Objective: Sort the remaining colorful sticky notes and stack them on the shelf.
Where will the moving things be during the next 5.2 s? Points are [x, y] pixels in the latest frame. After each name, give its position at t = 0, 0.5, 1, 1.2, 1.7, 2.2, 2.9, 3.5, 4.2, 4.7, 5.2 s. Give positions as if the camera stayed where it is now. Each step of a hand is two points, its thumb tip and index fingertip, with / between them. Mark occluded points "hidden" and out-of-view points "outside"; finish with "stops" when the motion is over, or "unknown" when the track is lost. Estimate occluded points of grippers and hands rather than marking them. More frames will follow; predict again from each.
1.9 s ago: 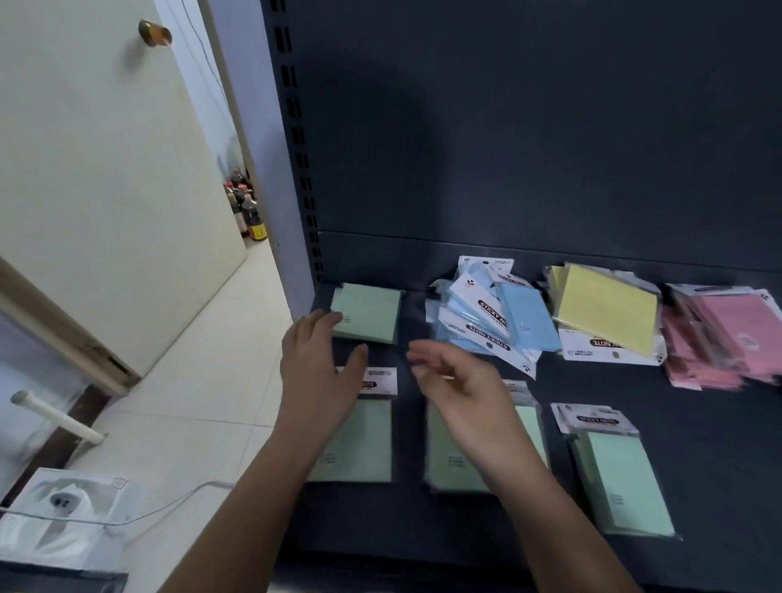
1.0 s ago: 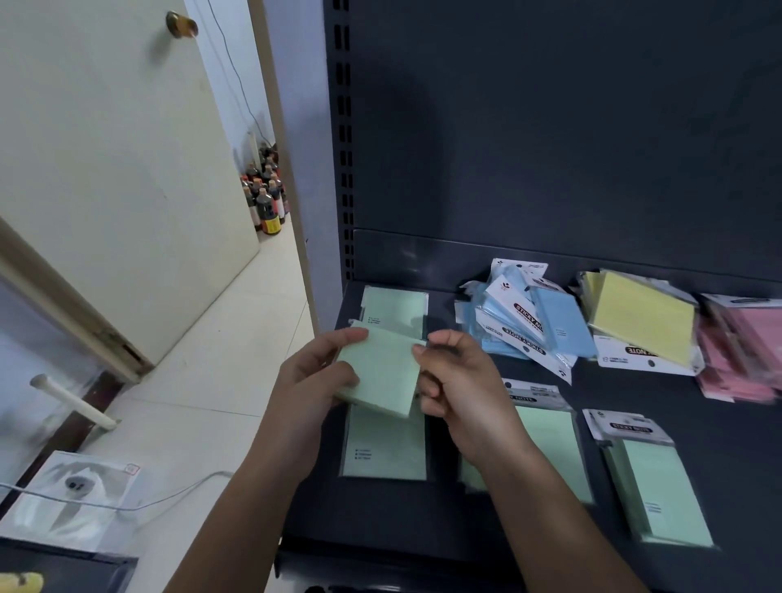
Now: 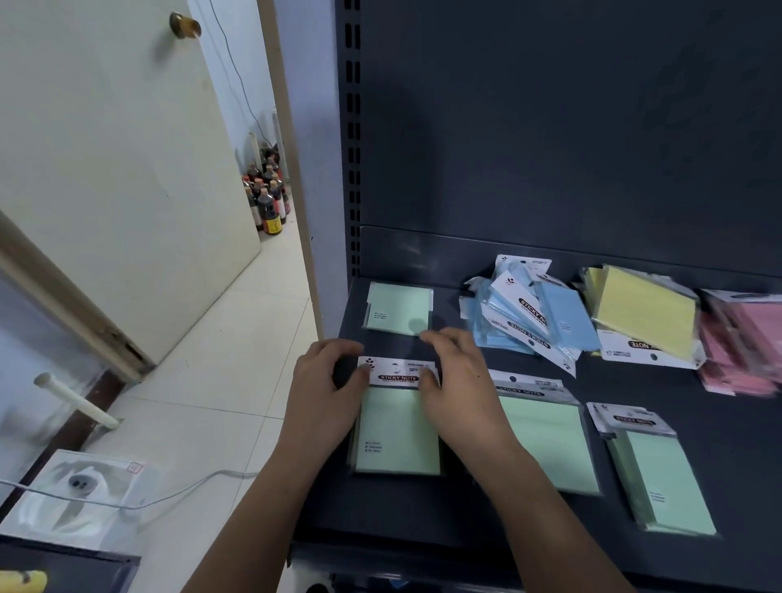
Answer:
green sticky note pack: [398, 308] [391, 317] [411, 375] [397, 418] [395, 421] [402, 421] stops
stack of wide green sticky note packs: [542, 437] [542, 437] [542, 437] [542, 437] [542, 437] [547, 442] [573, 469] [625, 468] [611, 450] [578, 328] [425, 245]
left hand: [363, 365]/[368, 344] [376, 304]/[372, 320] [388, 359]/[387, 331] [378, 378]/[372, 362] [376, 383]/[373, 365] [513, 415]/[480, 369] [517, 442]/[502, 384] [594, 450]/[541, 397] [552, 461]/[529, 389] [498, 353]/[468, 278] [398, 273]/[381, 233]
right hand: [424, 362]/[418, 321] [418, 326]/[419, 308] [423, 357]/[420, 331] [412, 391]/[412, 348] [414, 409]/[417, 356] [550, 434]/[568, 382] [556, 441]/[582, 410] [593, 463]/[666, 382] [576, 467]/[596, 408] [530, 352]/[565, 300] [444, 267]/[459, 240]

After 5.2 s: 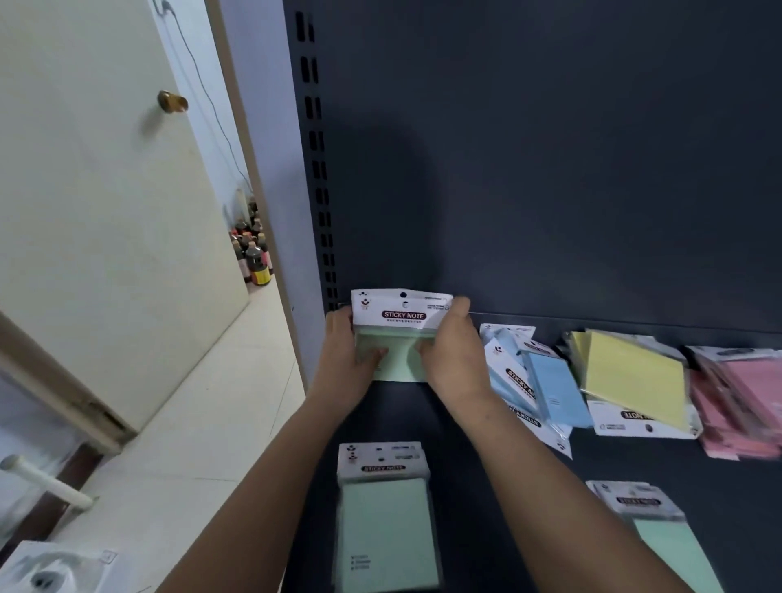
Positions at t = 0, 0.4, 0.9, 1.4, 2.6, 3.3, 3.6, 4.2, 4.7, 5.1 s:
green sticky note pack: [386, 520] [386, 520] [386, 520] [387, 529] [401, 388] [395, 362] [394, 364] stops
stack of wide green sticky note packs: [401, 336] [400, 337] [400, 339] [406, 302] stops
stack of narrow green sticky note packs: [660, 538] [660, 538] [660, 538] [660, 538] [660, 538] [660, 538] [660, 538] [645, 551] [603, 514] [452, 478]
left hand: [379, 347]/[360, 307] [376, 354]/[359, 331] [366, 363]/[343, 341] [356, 457]/[340, 468] [389, 401]/[366, 350] [382, 393]/[361, 351] [389, 392]/[358, 354] outside/[655, 558] [614, 535]/[603, 480] [440, 514]/[423, 446]
right hand: [426, 340]/[439, 312] [418, 338]/[445, 307] [434, 345]/[460, 279] [413, 488]/[431, 499] [412, 400]/[431, 348] [417, 394]/[441, 340] [415, 396]/[442, 346] [685, 576]/[711, 555] [635, 549]/[645, 519] [474, 524]/[479, 471]

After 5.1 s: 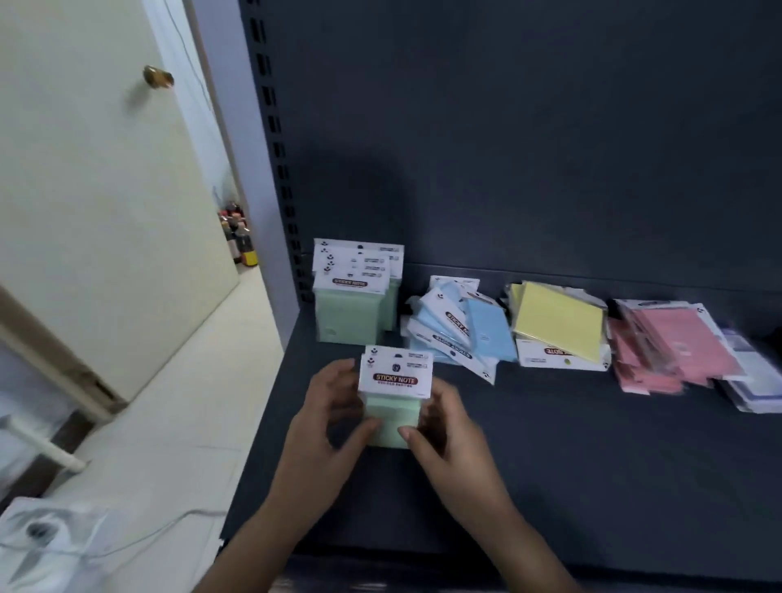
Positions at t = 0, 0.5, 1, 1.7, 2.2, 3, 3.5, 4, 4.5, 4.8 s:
stack of narrow green sticky note packs: [393, 399] [354, 329] [355, 322] stops
narrow blue sticky note pack: [490, 328] [490, 328] [490, 328] [490, 328] [496, 328] [422, 443] [362, 458] [399, 472] stops
wide blue sticky note pack: [445, 315] [445, 315] [445, 315] [445, 315] [445, 315] [445, 315] [445, 315] [472, 327] [509, 353] [453, 472]
left hand: [375, 418]/[359, 358] [333, 345]/[329, 314] [336, 345]/[323, 313] [338, 346]/[308, 300] [487, 348]/[482, 305] [403, 431]/[399, 407] [359, 430]/[361, 403] [451, 313]/[464, 269] [481, 317]/[464, 300] [411, 423]/[409, 420]
right hand: [403, 427]/[406, 380] [358, 344]/[375, 299] [360, 340]/[378, 308] [362, 341]/[398, 299] [511, 371]/[510, 335] [422, 432]/[431, 405] [393, 425]/[389, 415] [480, 345]/[493, 332] [555, 306]/[581, 322] [482, 415]/[485, 405]

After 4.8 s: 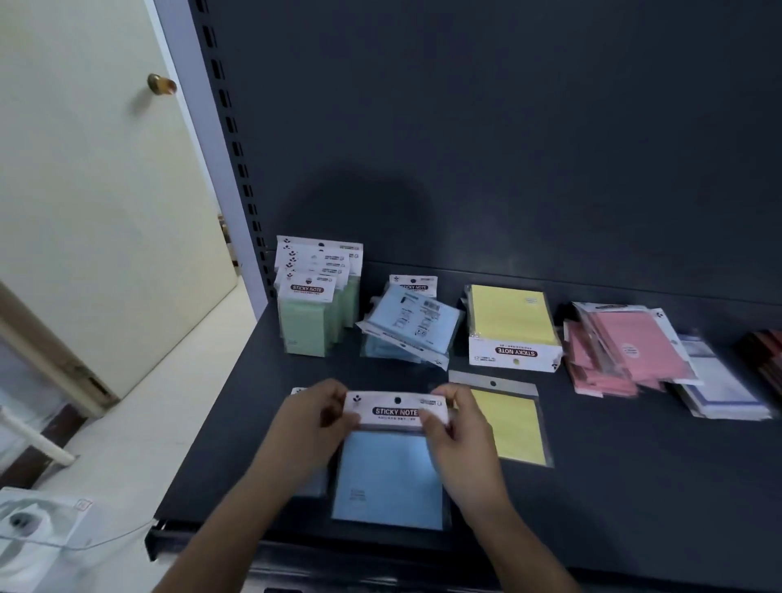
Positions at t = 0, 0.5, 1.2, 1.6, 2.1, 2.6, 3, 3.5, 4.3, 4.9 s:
wide blue sticky note pack: [391, 462] [410, 475] [364, 463] [364, 463] hidden hidden hidden hidden hidden hidden
wide blue sticky note pack: [412, 323] [412, 323] [414, 316] [368, 423] [359, 450] stops
narrow blue sticky note pack: [413, 285] [413, 285] [413, 285] [413, 285] [413, 285] [399, 286] [438, 384] [473, 462] [438, 480] [438, 480]
blue sticky note pack: hidden hidden hidden [395, 320] [395, 320] [395, 320] [395, 320] [395, 320] [401, 371] [380, 444]
yellow sticky note pack: [507, 422] [511, 415] [542, 408] stops
left hand: [354, 414]/[350, 410] [436, 503]/[414, 410] [384, 356]/[382, 314] [351, 370]/[351, 370] [354, 391]/[352, 358] [404, 335]/[408, 315] [426, 400]/[427, 385] [430, 408]/[437, 377] [379, 367]/[378, 350] [362, 436]/[362, 406]
right hand: [422, 408]/[424, 398] [472, 423]/[467, 390] [443, 360]/[437, 349] [399, 379]/[409, 386] [404, 381]/[410, 351] [415, 338]/[411, 306] [425, 435]/[435, 410] [470, 433]/[461, 411] [424, 369]/[427, 361] [401, 436]/[396, 409]

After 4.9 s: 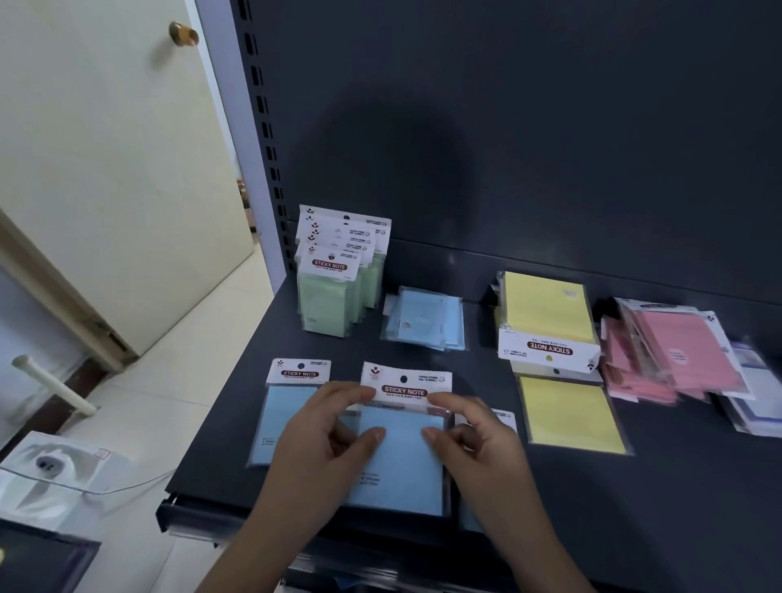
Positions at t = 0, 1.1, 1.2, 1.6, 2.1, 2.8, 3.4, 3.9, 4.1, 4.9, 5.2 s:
narrow blue sticky note pack: [474, 507] [474, 507] [474, 507] [474, 507] [486, 473] [391, 398] [295, 420] [283, 419] stops
blue sticky note pack: [402, 443] [475, 386] [455, 370] [394, 427] [372, 474] [372, 474] [372, 474] [454, 434] [508, 468] [490, 489] [490, 489]
narrow blue sticky note pack: [422, 314] [422, 314] [422, 314] [422, 314] [422, 314] [422, 314] [422, 314] [422, 314] [422, 314] [426, 319] [419, 363]
left hand: [380, 427]/[383, 398] [441, 376]/[444, 348] [423, 360]/[429, 330] [375, 397]/[377, 379] [445, 446]/[440, 429] [391, 388]/[365, 339] [298, 397]/[296, 384] [422, 410]/[418, 394] [480, 459]/[452, 427] [417, 338]/[402, 314] [396, 326]/[395, 325]
right hand: [421, 431]/[419, 403] [499, 361]/[500, 340] [478, 347]/[480, 325] [422, 405]/[420, 388] [494, 445]/[503, 419] [401, 385]/[406, 362] [363, 381]/[382, 356] [462, 397]/[480, 393] [504, 431]/[518, 424] [433, 338]/[441, 326] [428, 365]/[439, 339]

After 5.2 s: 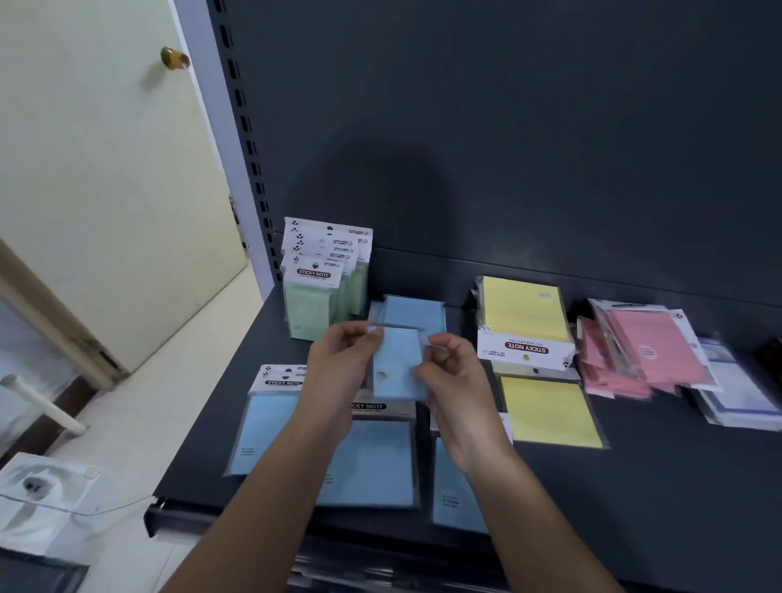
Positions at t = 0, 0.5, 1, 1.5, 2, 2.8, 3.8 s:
narrow blue sticky note pack: [398, 362] [254, 416] [275, 421] stops
blue sticky note pack: [413, 313] [413, 313] [413, 313] [409, 329] [473, 427] [461, 472] hidden
blue sticky note pack: hidden hidden hidden [411, 310] [411, 310] [416, 321] [482, 454]
left hand: [379, 330]/[378, 328] [256, 383]/[255, 383] [309, 352]/[305, 328] [395, 326]/[391, 335] [450, 404]/[455, 383] [407, 348]/[384, 312] [461, 431]/[460, 396]
right hand: [410, 366]/[420, 340] [293, 387]/[279, 378] [366, 342]/[368, 322] [430, 343]/[432, 328] [494, 411]/[498, 388] [413, 353]/[424, 325] [492, 446]/[490, 422]

